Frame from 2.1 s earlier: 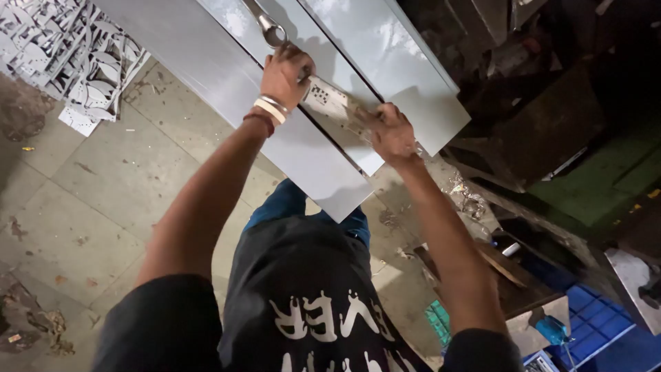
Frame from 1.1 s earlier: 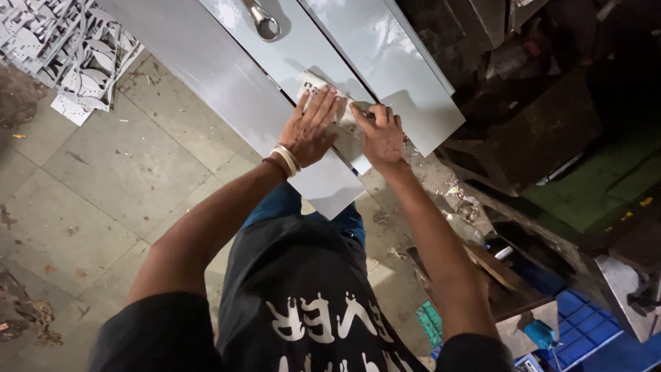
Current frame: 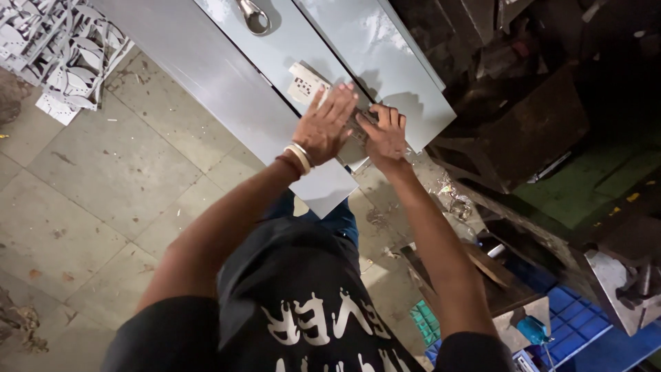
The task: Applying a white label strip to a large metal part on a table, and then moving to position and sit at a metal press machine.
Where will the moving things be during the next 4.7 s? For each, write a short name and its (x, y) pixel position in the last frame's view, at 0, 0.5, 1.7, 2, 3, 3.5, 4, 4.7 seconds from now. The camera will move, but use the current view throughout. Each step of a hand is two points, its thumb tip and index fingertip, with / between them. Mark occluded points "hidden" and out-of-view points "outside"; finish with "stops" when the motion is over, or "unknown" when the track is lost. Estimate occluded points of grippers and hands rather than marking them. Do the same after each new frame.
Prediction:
white folded paper strip with yellow patch: (328, 101) (352, 104) (357, 111) (351, 108) (339, 104) (339, 114) (332, 110) (332, 107)
left hand: (352, 133)/(355, 94) (350, 129)/(360, 97) (354, 132)/(361, 93) (344, 127)/(352, 92) (317, 90)/(322, 73) (315, 95)/(322, 80) (313, 93)/(320, 85) (303, 99)/(316, 94)
right hand: (376, 133)/(356, 117) (349, 147)/(359, 110) (355, 144)/(390, 124) (345, 145)/(369, 116) (361, 113)/(368, 102) (353, 111)/(360, 101) (350, 114)/(351, 108) (351, 133)/(341, 110)

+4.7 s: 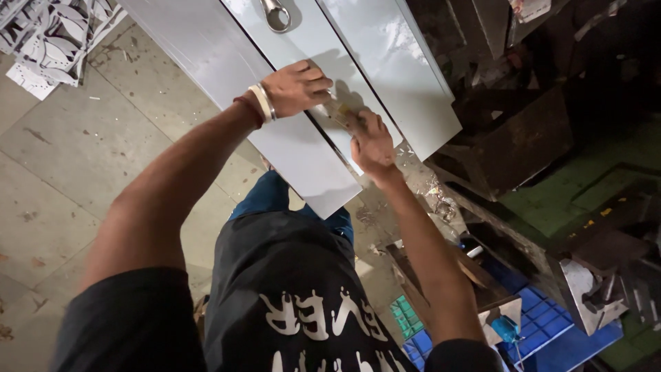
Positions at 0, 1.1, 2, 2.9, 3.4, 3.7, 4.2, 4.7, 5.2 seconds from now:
white folded paper strip with yellow patch: (339, 111) (341, 106) (352, 110) (336, 118) (335, 107) (335, 105) (349, 124) (323, 162) (356, 138)
left hand: (310, 100)/(324, 96) (322, 127)/(324, 75) (319, 120)/(330, 79) (318, 101)/(321, 66) (316, 97)/(316, 86) (320, 95)/(319, 81) (334, 115)/(337, 132) (319, 119)/(324, 146) (360, 123)/(355, 130)
right hand: (355, 138)/(348, 114) (343, 150)/(356, 113) (354, 152)/(391, 129) (335, 113)/(343, 103) (344, 113)/(352, 109) (347, 114)/(349, 103) (357, 143)/(372, 122) (356, 144)/(365, 108) (363, 103)/(363, 94)

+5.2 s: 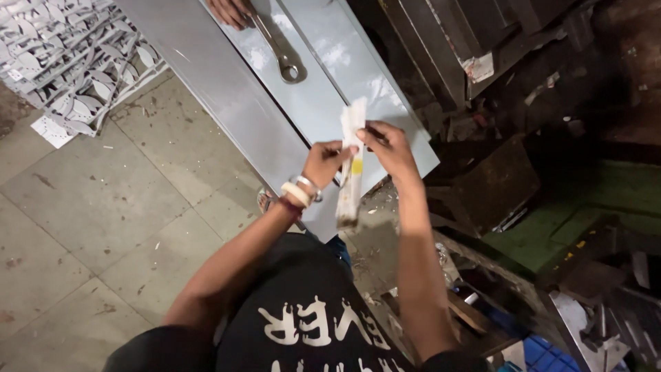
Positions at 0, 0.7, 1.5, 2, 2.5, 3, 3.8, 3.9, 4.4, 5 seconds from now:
white folded paper strip with yellow patch: (352, 165) (342, 138) (338, 139) (337, 137) (336, 135) (337, 136) (347, 130) (348, 133) (347, 136) (405, 164)
left hand: (356, 153)/(351, 161) (322, 128)/(329, 121) (312, 135)/(320, 132) (308, 136)/(323, 131) (334, 166)/(342, 141) (322, 160)/(322, 122) (333, 162)/(342, 130) (330, 164)/(343, 129) (318, 154)/(325, 118) (414, 154)/(410, 144)
right hand: (359, 135)/(360, 128) (349, 140)/(350, 132) (353, 153)/(348, 142) (350, 152)/(347, 142) (349, 158)/(347, 143) (347, 161)/(347, 139) (337, 160)/(361, 137) (346, 162)/(371, 143) (382, 160)/(390, 151) (433, 134)/(438, 119)

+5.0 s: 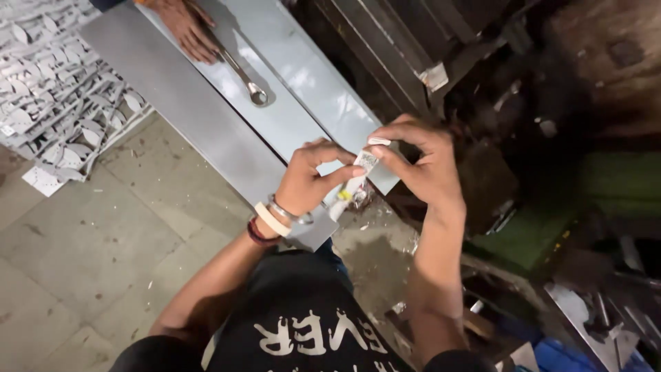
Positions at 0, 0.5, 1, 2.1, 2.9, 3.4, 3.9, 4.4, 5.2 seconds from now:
white folded paper strip with yellow patch: (353, 183) (354, 182) (387, 142) (368, 179) (351, 204) (387, 209) (353, 195) (315, 192) (320, 178)
left hand: (360, 173)/(357, 164) (359, 171)/(355, 169) (349, 202)/(355, 208) (330, 207)/(335, 206) (343, 203)/(341, 203) (274, 188)/(279, 176) (357, 180)/(371, 181) (318, 177)/(328, 171) (325, 163)/(335, 157)
right hand: (372, 152)/(373, 138) (366, 158)/(367, 137) (424, 70)/(423, 69) (356, 211)/(359, 190) (353, 208)/(354, 202) (393, 179)/(395, 168) (380, 141)/(382, 135) outside (417, 3)/(419, 9)

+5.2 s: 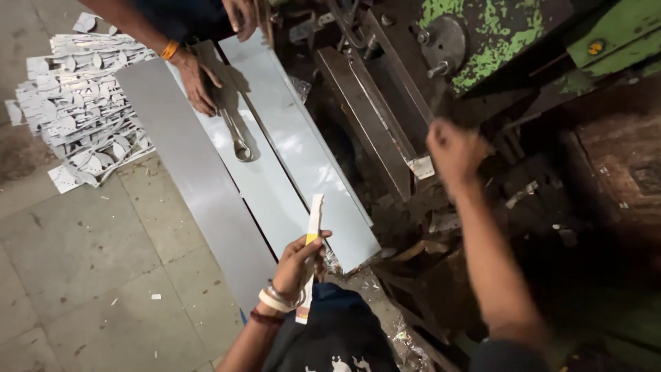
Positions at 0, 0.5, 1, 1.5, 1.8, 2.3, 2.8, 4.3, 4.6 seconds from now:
white folded paper strip with yellow patch: (311, 253) (292, 233) (283, 249) (273, 252) (258, 233) (265, 235) (274, 231) (267, 233) (287, 222)
stained brownish folded paper strip: (442, 109) (311, 225) (314, 214) (305, 220) (300, 230) (292, 229) (299, 248) (312, 212) (309, 215)
left hand: (320, 240)/(331, 236) (304, 219)/(323, 209) (302, 252)/(302, 245) (294, 246)/(297, 234) (284, 225)/(288, 217) (288, 226)/(289, 222) (294, 229)/(293, 225) (264, 212)/(279, 204) (280, 213)/(294, 208)
right hand: (434, 123)/(434, 127) (326, 269)/(330, 266) (308, 222)/(308, 202) (305, 222)/(305, 202) (303, 236)/(303, 209) (293, 238)/(291, 214) (312, 232)/(301, 226) (310, 220)/(305, 207) (307, 217)/(311, 192)

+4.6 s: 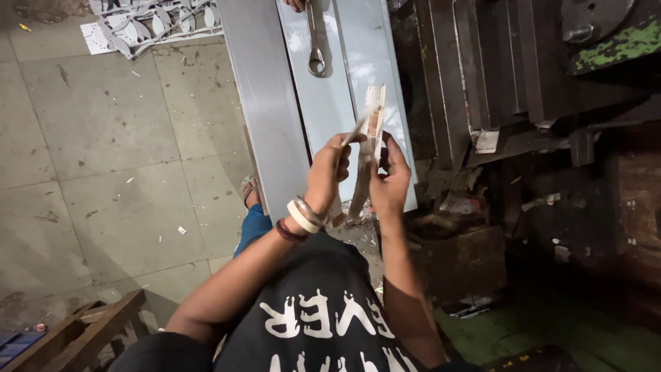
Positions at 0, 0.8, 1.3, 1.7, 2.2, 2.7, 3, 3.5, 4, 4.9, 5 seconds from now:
white folded paper strip with yellow patch: (344, 155) (356, 166) (359, 156) hidden hidden hidden hidden hidden hidden hidden hidden
stained brownish folded paper strip: (369, 155) (371, 145) (363, 156) (366, 152) (361, 165) (364, 166) (369, 165) (423, 205) (480, 175) (530, 111) (529, 109)
left hand: (340, 144)/(354, 142) (361, 141)/(350, 137) (360, 136)/(356, 142) (364, 143)/(359, 146) (368, 150)/(369, 149) (366, 147)/(365, 148) (370, 144)/(369, 146) (438, 204)/(435, 196) (440, 177)/(434, 175) (520, 112)/(506, 114) (523, 110)/(507, 114)
right hand: (366, 157)/(379, 132) (366, 165)/(379, 140) (369, 166)/(367, 137) (364, 162)/(372, 140) (370, 167)/(385, 140) (361, 188)/(362, 180) (372, 211)/(373, 203) (443, 190)/(443, 184) (526, 175)/(525, 175) (552, 127)/(568, 115) (552, 124)/(565, 112)

